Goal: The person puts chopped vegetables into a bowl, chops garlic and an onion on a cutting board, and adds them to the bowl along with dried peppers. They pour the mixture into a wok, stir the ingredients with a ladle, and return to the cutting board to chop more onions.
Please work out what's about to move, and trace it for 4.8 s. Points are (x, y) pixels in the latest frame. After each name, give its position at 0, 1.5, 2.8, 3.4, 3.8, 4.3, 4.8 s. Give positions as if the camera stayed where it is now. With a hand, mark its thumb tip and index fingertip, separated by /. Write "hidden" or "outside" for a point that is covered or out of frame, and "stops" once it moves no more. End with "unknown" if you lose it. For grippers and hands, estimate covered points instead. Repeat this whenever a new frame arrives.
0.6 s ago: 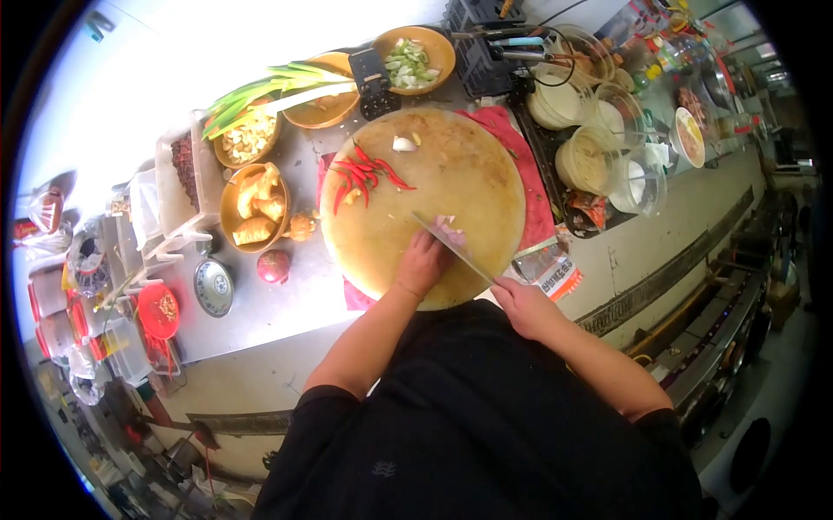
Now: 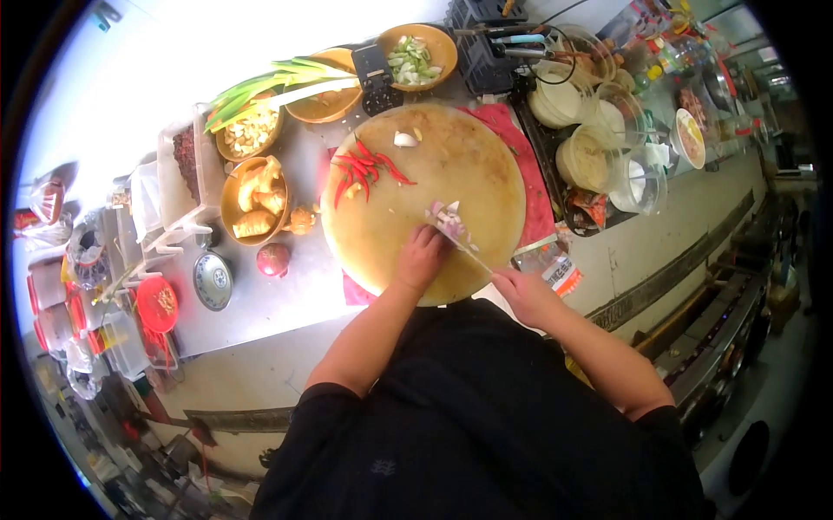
steel cleaver: (463, 250) (447, 260) (460, 242) (454, 264) (450, 265) (495, 266) (520, 237)
chopped red onion: (448, 222) (450, 220) (450, 220) (450, 220) (450, 220) (456, 218) (473, 235)
white garlic clove: (405, 139) (405, 139) hidden (420, 236) (419, 232) hidden hidden
left hand: (445, 245)/(448, 228) (422, 244)/(420, 240) (420, 246)/(420, 233) (417, 257)/(423, 245) (415, 257)/(420, 248) (456, 228)/(453, 195) (484, 249)/(477, 207)
right hand: (496, 279)/(494, 274) (494, 297)/(491, 287) (508, 285)/(504, 286) (496, 290)/(494, 286) (494, 293)/(492, 285) (535, 302)/(542, 273) (552, 265)/(552, 301)

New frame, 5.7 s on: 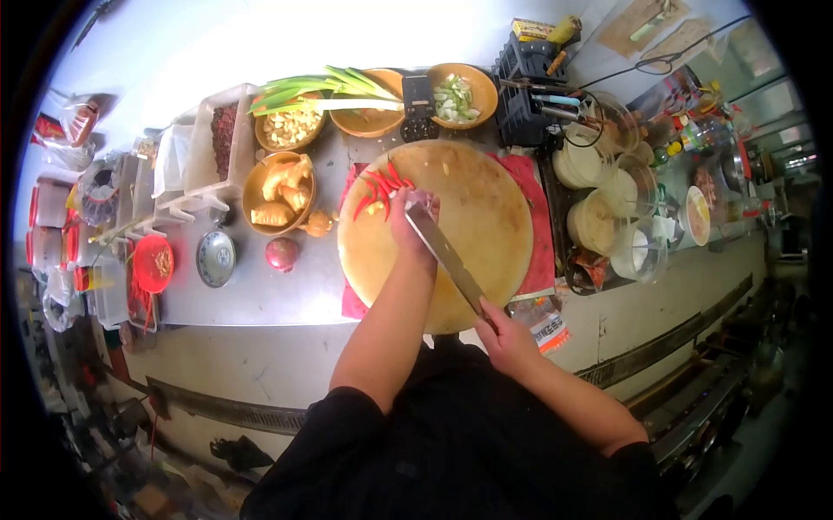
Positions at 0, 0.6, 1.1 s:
steel cleaver: (445, 257) (487, 226) (533, 236)
chopped red onion: (422, 204) (403, 263) (518, 306)
white garlic clove: hidden (389, 271) (516, 312)
left hand: (403, 190)/(413, 190) (390, 241)/(403, 242) (526, 285)/(538, 292)
right hand: (483, 323)/(485, 298) (488, 293)/(500, 269) (550, 369)/(559, 356)

